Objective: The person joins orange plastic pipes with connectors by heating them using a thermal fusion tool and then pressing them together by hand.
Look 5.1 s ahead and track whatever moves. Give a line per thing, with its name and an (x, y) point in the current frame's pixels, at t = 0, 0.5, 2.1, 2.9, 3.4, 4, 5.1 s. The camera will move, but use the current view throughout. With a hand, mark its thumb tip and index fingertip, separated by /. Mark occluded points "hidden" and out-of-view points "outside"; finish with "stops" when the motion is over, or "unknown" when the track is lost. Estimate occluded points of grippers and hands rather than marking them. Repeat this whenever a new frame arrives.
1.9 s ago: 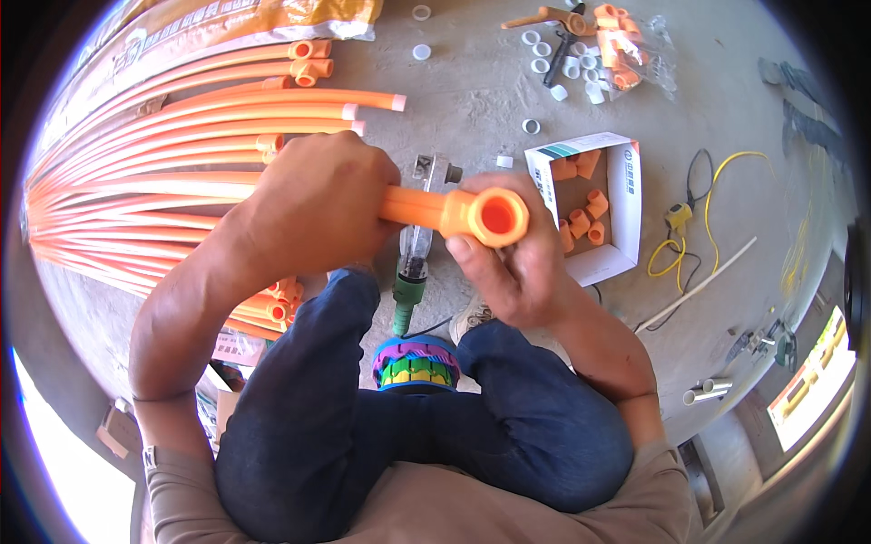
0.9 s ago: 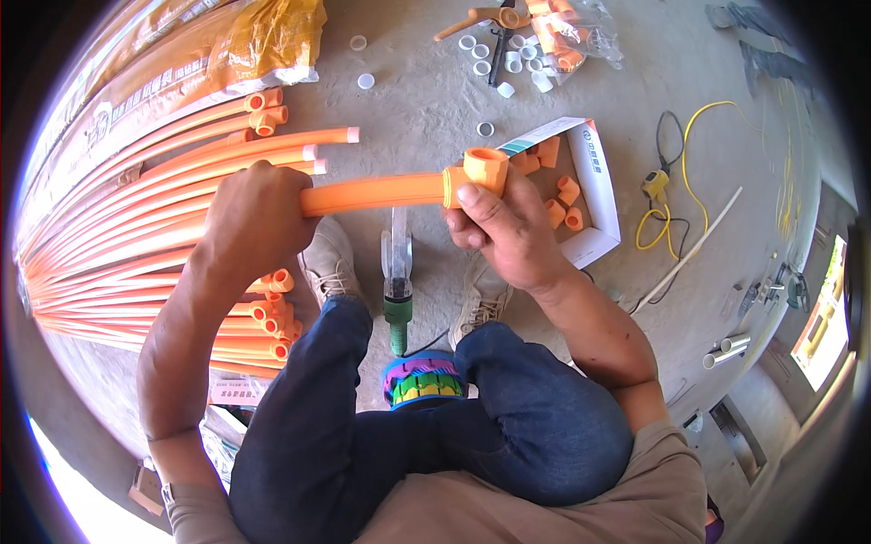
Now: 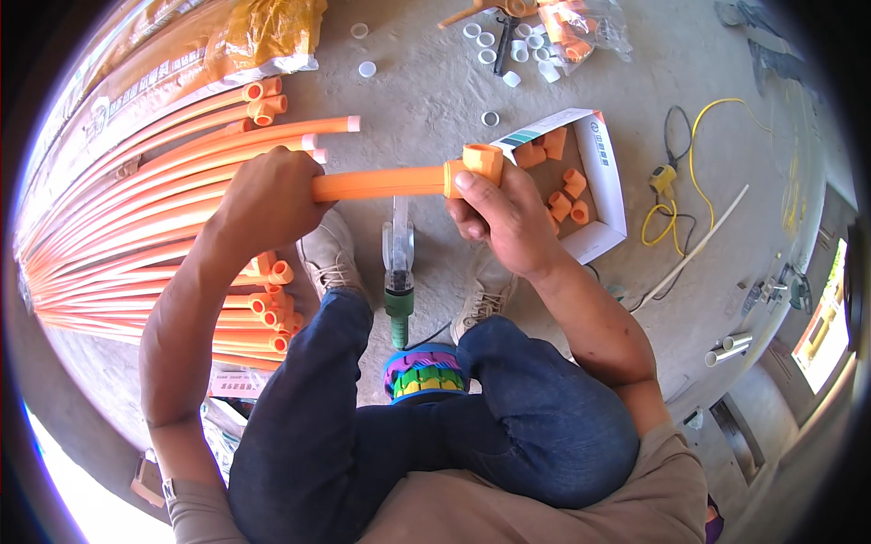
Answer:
orange pipe with attached connector: (370, 184) (367, 182) (300, 159) (337, 475) (374, 526) (357, 508) (208, 331)
left hand: (326, 192)/(308, 191) (336, 191)/(309, 189) (273, 188)/(251, 185) (271, 319)/(262, 315) (292, 348)/(277, 342) (292, 340)/(274, 337) (191, 324)/(196, 319)
right hand: (465, 169)/(455, 180) (472, 174)/(446, 177) (481, 218)/(483, 200) (517, 428)/(521, 343) (549, 468)/(546, 401) (546, 449)/(538, 397) (600, 319)/(601, 277)

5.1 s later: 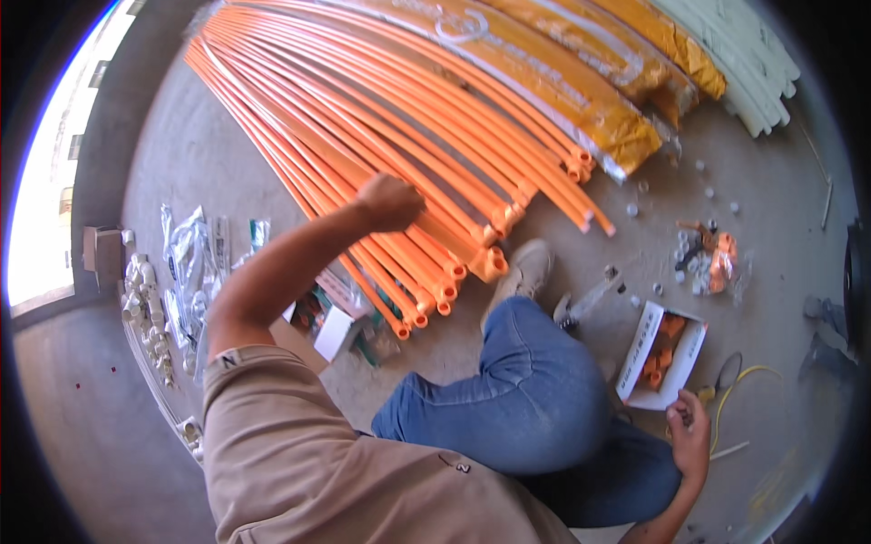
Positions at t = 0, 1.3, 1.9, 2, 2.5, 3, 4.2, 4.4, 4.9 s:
orange pipe with attached connector: (433, 228) (444, 224) (444, 206) (444, 206) hidden hidden hidden hidden hidden
long orange plastic pipe: (504, 125) (504, 125) (504, 125) (504, 125) (553, 194) (552, 196) (511, 188) (509, 190) (515, 195)
orange pipe connector: hidden hidden (667, 357) (667, 357) (667, 357) (667, 357) (669, 354) (682, 347) (629, 306)
left hand: (406, 210)/(409, 211) (419, 208)/(419, 210) (512, 194)/(521, 190) (534, 200)/(545, 193) (572, 206)/(576, 193) (588, 259)/(593, 254) (557, 235)/(553, 227) (556, 238)/(551, 230) (561, 245)/(556, 234)
right hand: (670, 409)/(678, 391) (666, 413)/(674, 395) (665, 390)/(671, 375) (658, 386)/(663, 373) (661, 356)/(665, 355) (610, 290)/(625, 270) (660, 352)/(670, 353) (674, 343)/(681, 347) (622, 313)/(628, 302)

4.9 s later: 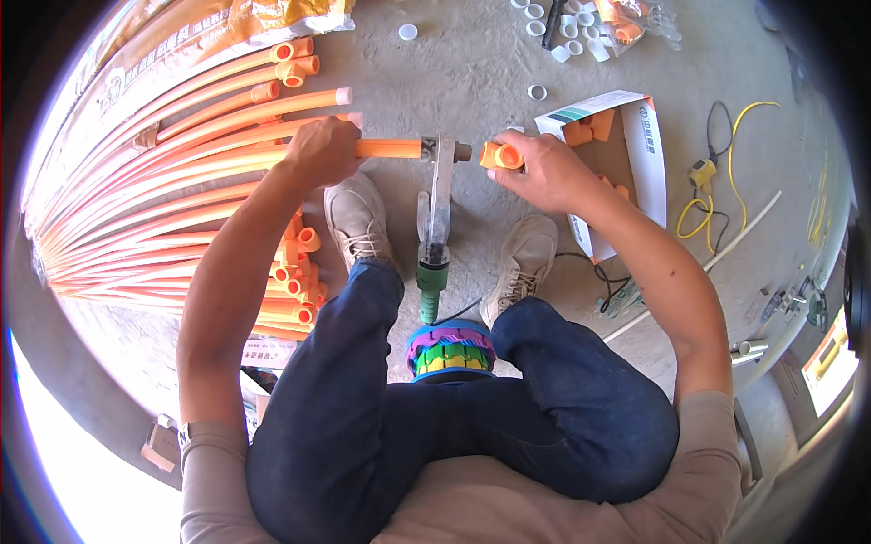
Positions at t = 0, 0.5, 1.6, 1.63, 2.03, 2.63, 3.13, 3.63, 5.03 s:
long orange plastic pipe: (272, 156) (275, 157) (274, 159) (273, 160) (274, 161) (276, 161) (274, 161) (277, 160) (384, 160)
orange pipe connector: (501, 156) (486, 156) (479, 155) (479, 155) (479, 154) (477, 154) (477, 154) (475, 154) (477, 167)
left hand: (361, 151)/(346, 145) (360, 151)/(345, 147) (358, 156)/(344, 154) (358, 155)/(344, 154) (356, 154)/(348, 150) (355, 154)/(349, 149) (354, 151)/(350, 147) (355, 152)/(351, 147) (383, 181)/(365, 172)
right hand: (498, 170)/(502, 144) (479, 169)/(484, 141) (474, 164)/(479, 142) (474, 165)/(479, 142) (473, 163)/(478, 141) (471, 163)/(477, 140) (470, 164)/(474, 141) (469, 164)/(475, 141) (475, 180)/(480, 153)

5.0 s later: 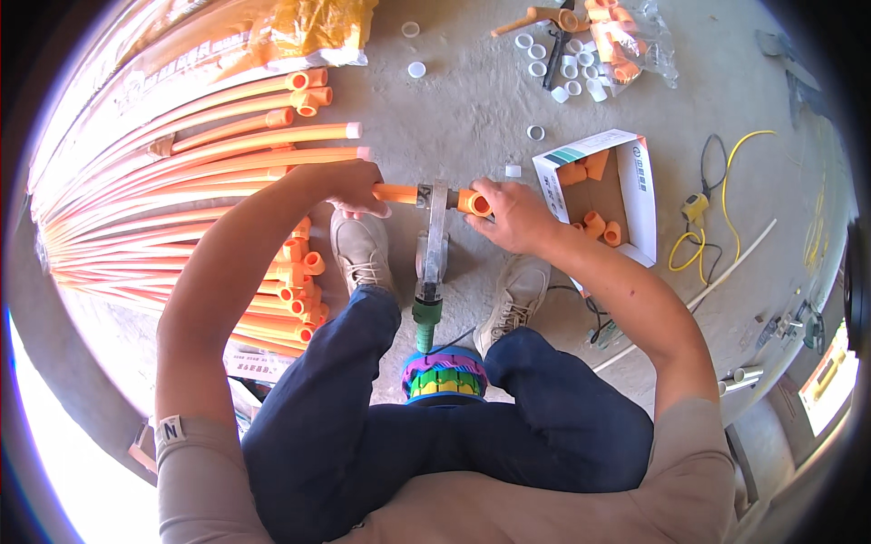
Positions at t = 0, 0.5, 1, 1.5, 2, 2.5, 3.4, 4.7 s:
long orange plastic pipe: (388, 193) (297, 189) (299, 193) (300, 193) (294, 192) (278, 187) (301, 190) (306, 191)
orange pipe connector: (475, 203) (470, 202) (471, 201) (471, 201) (454, 206) (472, 203) stops
left hand: (386, 212)/(369, 201) (383, 201)/(368, 194) (375, 195)/(370, 193) (376, 194)/(372, 191) (371, 197)/(364, 194) (392, 210)/(372, 195) (389, 203)/(374, 194) (383, 197)/(375, 191)
right hand: (472, 215)/(478, 189) (468, 215)/(471, 188) (466, 213)/(473, 191) (464, 215)/(473, 195) (454, 215)/(462, 197) (470, 216)/(473, 187) (465, 217)/(472, 192) (462, 217)/(467, 189)

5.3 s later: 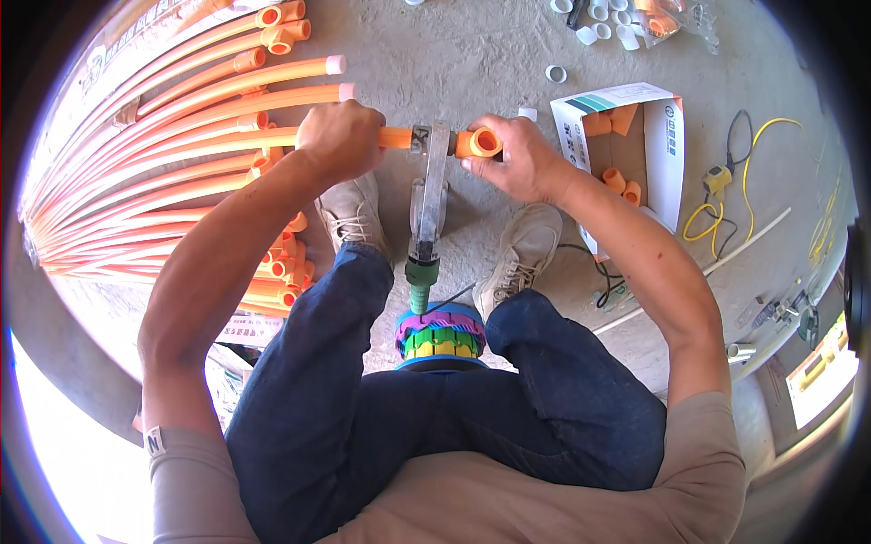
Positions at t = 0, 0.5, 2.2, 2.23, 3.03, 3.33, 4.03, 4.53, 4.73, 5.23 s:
left hand: (374, 140)/(367, 134) (375, 141)/(367, 134) (390, 150)/(361, 139) (388, 148)/(361, 138) (373, 140)/(366, 136) (373, 139)/(366, 136) (374, 140)/(366, 135) (374, 139)/(367, 134) (374, 139)/(367, 135) (383, 147)/(366, 136)

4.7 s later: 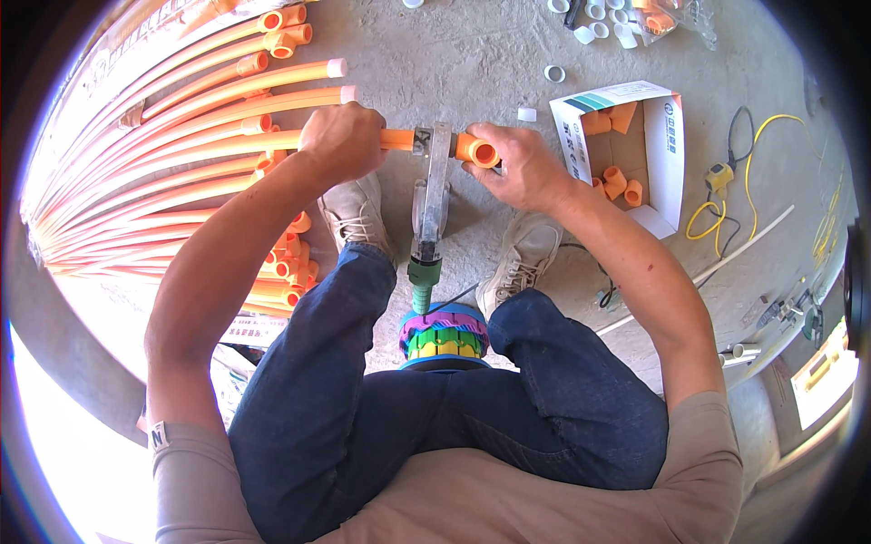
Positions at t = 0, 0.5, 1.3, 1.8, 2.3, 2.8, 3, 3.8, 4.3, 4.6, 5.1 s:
long orange plastic pipe: (286, 140) (281, 139) (281, 140) (283, 140) (282, 141) (280, 140) (280, 140) (279, 140) (267, 142) stops
left hand: (376, 141)/(369, 136) (385, 148)/(369, 138) (386, 146)/(364, 140) (374, 143)/(366, 136) (385, 146)/(361, 137) (386, 147)/(362, 140) (386, 147)/(363, 140) (387, 149)/(362, 141) (396, 157)/(369, 142) stops

